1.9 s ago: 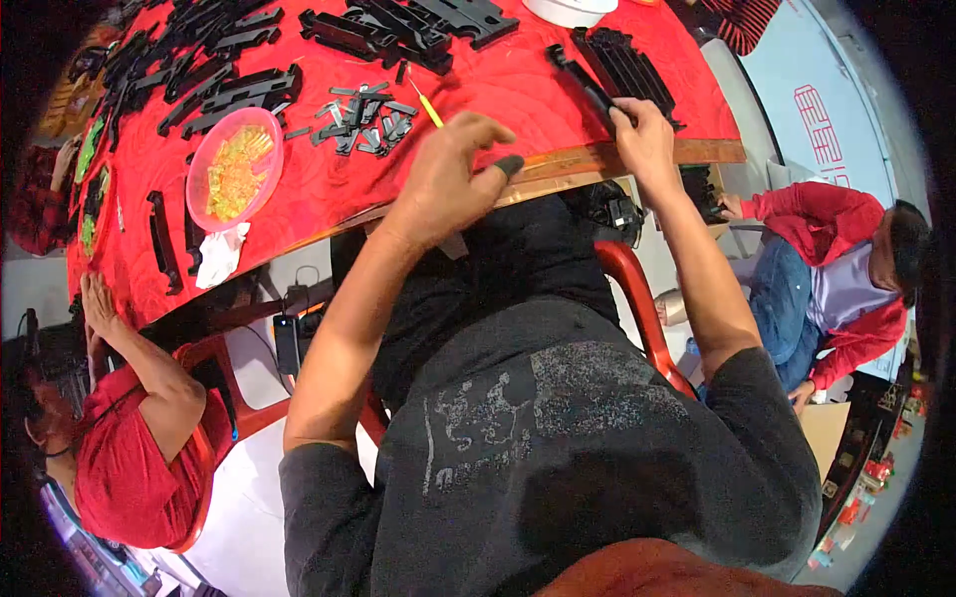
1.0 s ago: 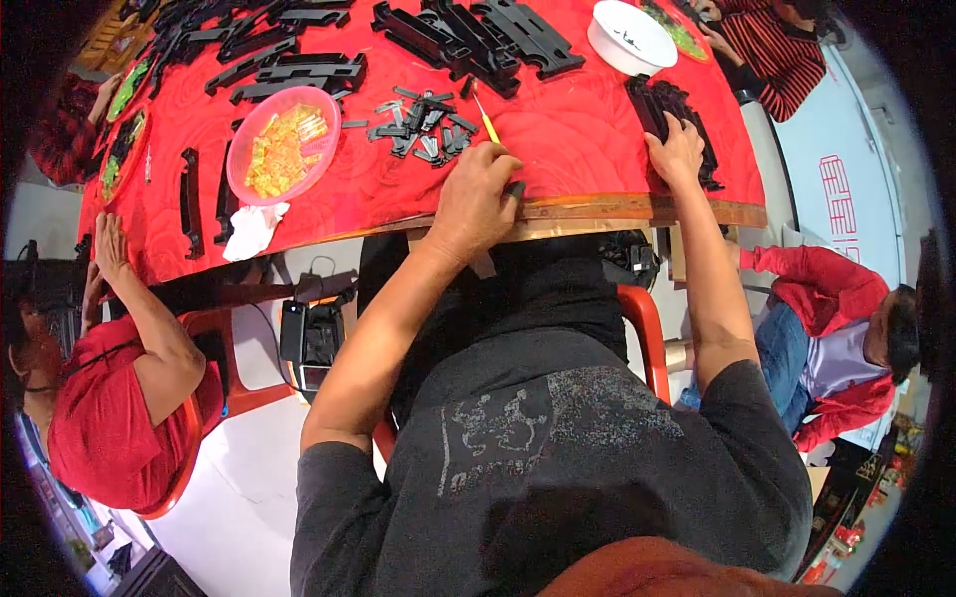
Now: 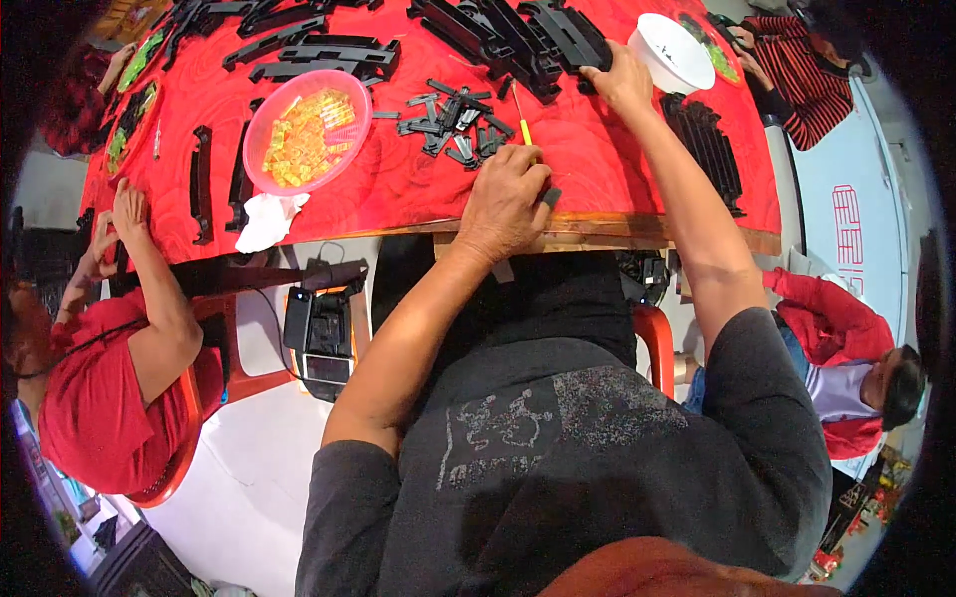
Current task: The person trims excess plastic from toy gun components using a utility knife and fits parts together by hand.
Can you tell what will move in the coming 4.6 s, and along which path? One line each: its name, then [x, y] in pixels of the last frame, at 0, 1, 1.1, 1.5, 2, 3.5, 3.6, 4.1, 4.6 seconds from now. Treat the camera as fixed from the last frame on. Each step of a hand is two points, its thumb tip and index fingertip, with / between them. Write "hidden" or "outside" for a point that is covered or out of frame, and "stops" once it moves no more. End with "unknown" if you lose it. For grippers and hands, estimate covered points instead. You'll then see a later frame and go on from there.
long black plastic toy gun part: [589, 42] [626, 144] [628, 155] [620, 161] [638, 164] [611, 173] [615, 178] [600, 178] [602, 208]
left hand: [548, 196]/[543, 177] [543, 193]/[541, 175] [543, 194]/[541, 176] [541, 194]/[541, 175] [539, 189]/[541, 162] [323, 124]/[330, 114] [328, 123]/[332, 114] [399, 92]/[402, 82] [561, 172]/[583, 169]
right hand: [585, 65]/[605, 43] [625, 197]/[630, 174] [622, 210]/[633, 190] [628, 177]/[635, 178] [647, 182]/[645, 178] [625, 188]/[615, 179] [626, 189]/[615, 181] [621, 193]/[611, 180] [610, 217]/[600, 195]

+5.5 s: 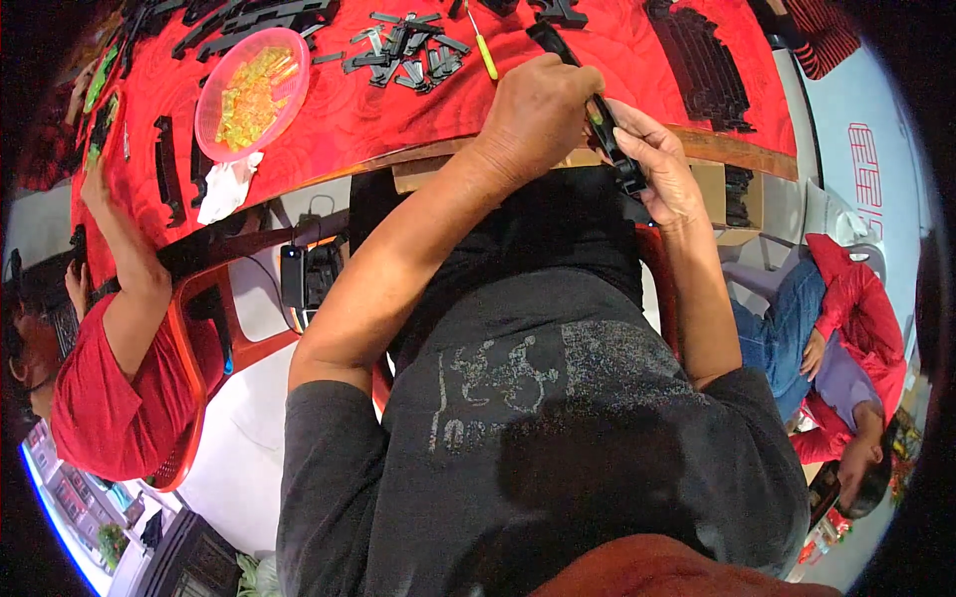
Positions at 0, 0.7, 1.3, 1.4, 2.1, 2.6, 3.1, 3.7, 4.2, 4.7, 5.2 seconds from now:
long black plastic toy gun part: [595, 107] [594, 92] [596, 102] [596, 97] [598, 90] [600, 87] [613, 90] [605, 97] stops
small translucent yellow plastic insert: [595, 113] [602, 106] [601, 114] [601, 115] [592, 89] [595, 87] [608, 88] [601, 92] [613, 95] stops
left hand: [577, 102]/[595, 89] [578, 117]/[599, 90] [584, 146]/[585, 109] [587, 140]/[592, 99] [591, 104]/[583, 99] [593, 108]/[586, 99] [622, 156]/[616, 92] [602, 164]/[596, 95] [591, 159]/[611, 108] [613, 159]/[608, 131] [598, 145]/[608, 100]
right hand: [614, 135]/[603, 106] [615, 126]/[609, 96] [609, 135]/[610, 107] [611, 130]/[608, 103] [597, 135]/[596, 108] [596, 138]/[605, 106] [607, 131]/[612, 103] stops

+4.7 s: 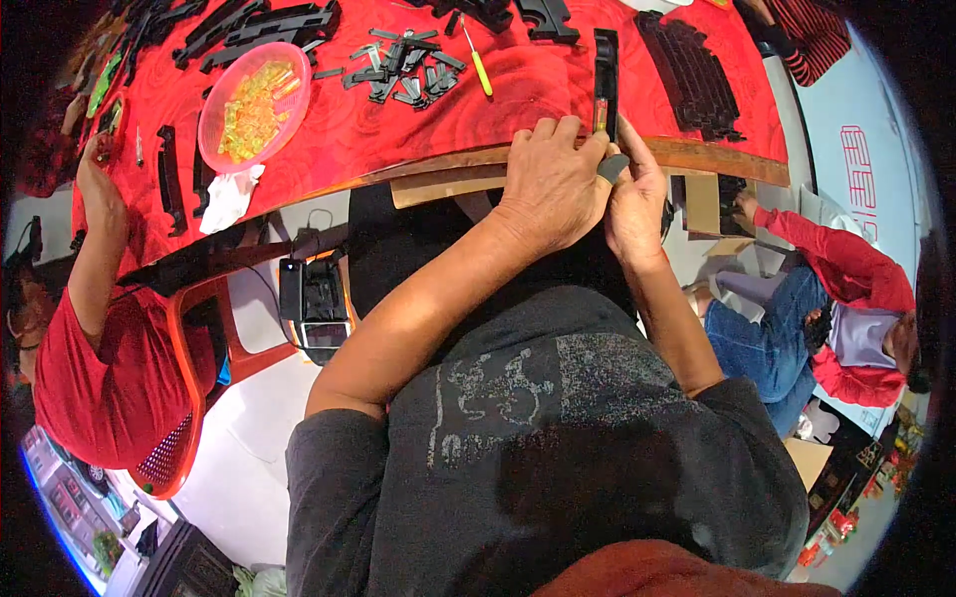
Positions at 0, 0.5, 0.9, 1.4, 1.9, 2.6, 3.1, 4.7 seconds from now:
left hand: [604, 172]/[600, 145] [590, 159]/[600, 114] [594, 156]/[592, 114] [586, 158]/[583, 123] [591, 157]/[585, 138] [585, 166]/[588, 149] [589, 160]/[588, 138] [597, 152]/[586, 133]
right hand: [607, 149]/[616, 117] [606, 148]/[609, 120] [603, 148]/[603, 126] [600, 138]/[592, 122] stops

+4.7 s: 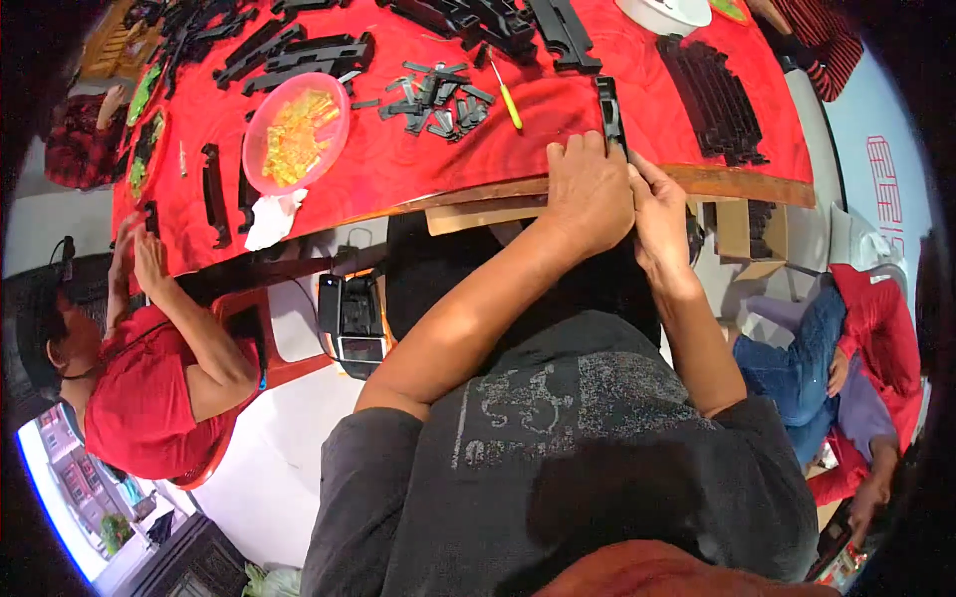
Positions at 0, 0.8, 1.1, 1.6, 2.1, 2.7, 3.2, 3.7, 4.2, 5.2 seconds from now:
long black plastic toy gun part: [617, 142] [632, 157] [633, 151] [625, 146] [623, 150] [630, 152] [613, 150] [616, 165] [632, 181] [623, 187]
small translucent yellow plastic insert: hidden hidden [631, 132] [622, 134] [625, 147] hidden hidden [614, 168] [626, 178] [617, 184]
small flat black plastic strip: hidden hidden hidden hidden hidden hidden [529, 142] [586, 145] [604, 154] [603, 168]
left hand: [623, 180]/[612, 161] [622, 173]/[611, 158] [483, 106]/[483, 97] [426, 126]/[438, 107] [427, 130]/[440, 113] [430, 127]/[434, 115] [511, 145]/[523, 135] [560, 146]/[583, 136] [580, 150]/[595, 146] [582, 158]/[594, 155]
right hand: [626, 166]/[618, 148] [635, 151]/[624, 141] [643, 149]/[630, 138] [636, 146]/[623, 139] [637, 154]/[622, 150] [643, 159]/[626, 148] [629, 161]/[613, 148] [637, 170]/[619, 157] [652, 179]/[632, 166] [637, 207]/[625, 169]

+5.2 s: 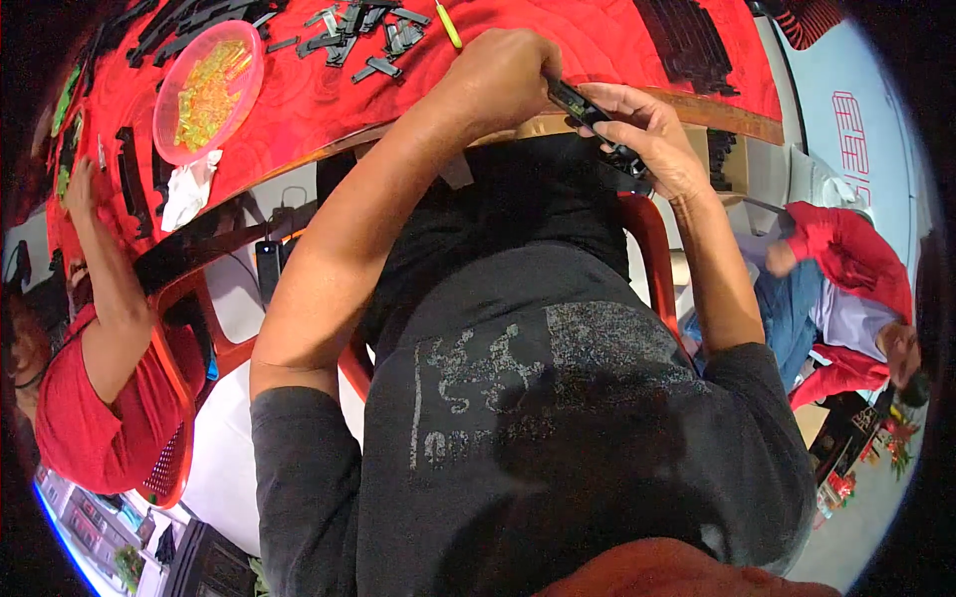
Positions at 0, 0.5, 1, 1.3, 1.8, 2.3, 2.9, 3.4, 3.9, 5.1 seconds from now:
small flat black plastic strip: [559, 90] [583, 106] [581, 103] [584, 103] [585, 102] [583, 100] [585, 101] [592, 101] [593, 101] [584, 97]
left hand: [534, 79]/[547, 76] [557, 101]/[562, 92] [548, 90]/[551, 82] [555, 97]/[557, 93] [555, 93]/[554, 88] [551, 90]/[552, 84] [555, 91]/[556, 89] [571, 105]/[555, 88] [566, 94]/[557, 82] [559, 86]/[547, 79]

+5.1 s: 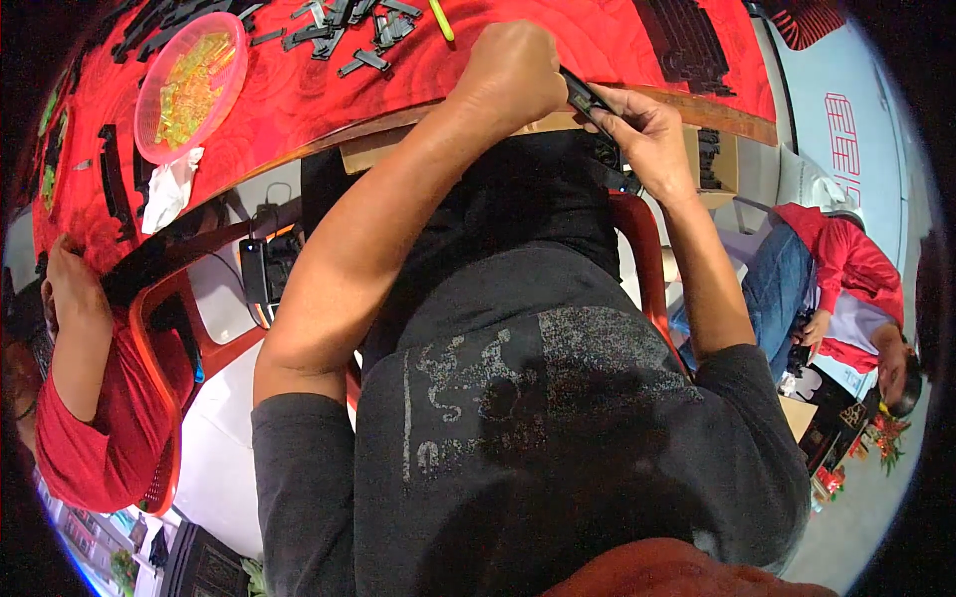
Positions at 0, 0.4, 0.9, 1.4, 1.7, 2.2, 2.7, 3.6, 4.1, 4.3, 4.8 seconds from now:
long black plastic toy gun part: [584, 99] [586, 99] [588, 101] [590, 100] [592, 100] [596, 101] [593, 97] [603, 95] [606, 94] [606, 90] [597, 96]
small flat black plastic strip: [578, 94] [580, 93] [582, 95] [585, 94] [589, 96] [593, 96] [588, 93] [600, 90] [604, 89] [602, 85] hidden
left hand: [552, 82]/[540, 75] [552, 82]/[552, 83] [554, 87]/[558, 93] [557, 81]/[552, 74] [566, 88]/[556, 73] [579, 100]/[560, 75] [561, 75]/[554, 69] [585, 90]/[568, 70] [593, 94]/[570, 68] [590, 84]/[568, 60] [580, 91]/[560, 69]
right hand: [595, 114]/[585, 89] [596, 112]/[587, 88] [598, 114]/[589, 89] [596, 113]/[588, 89] [600, 111]/[591, 88] [603, 113]/[594, 88] [604, 114]/[596, 88] [603, 106]/[597, 86] [597, 101]/[597, 80] [596, 98]/[597, 77] [590, 99]/[586, 109]

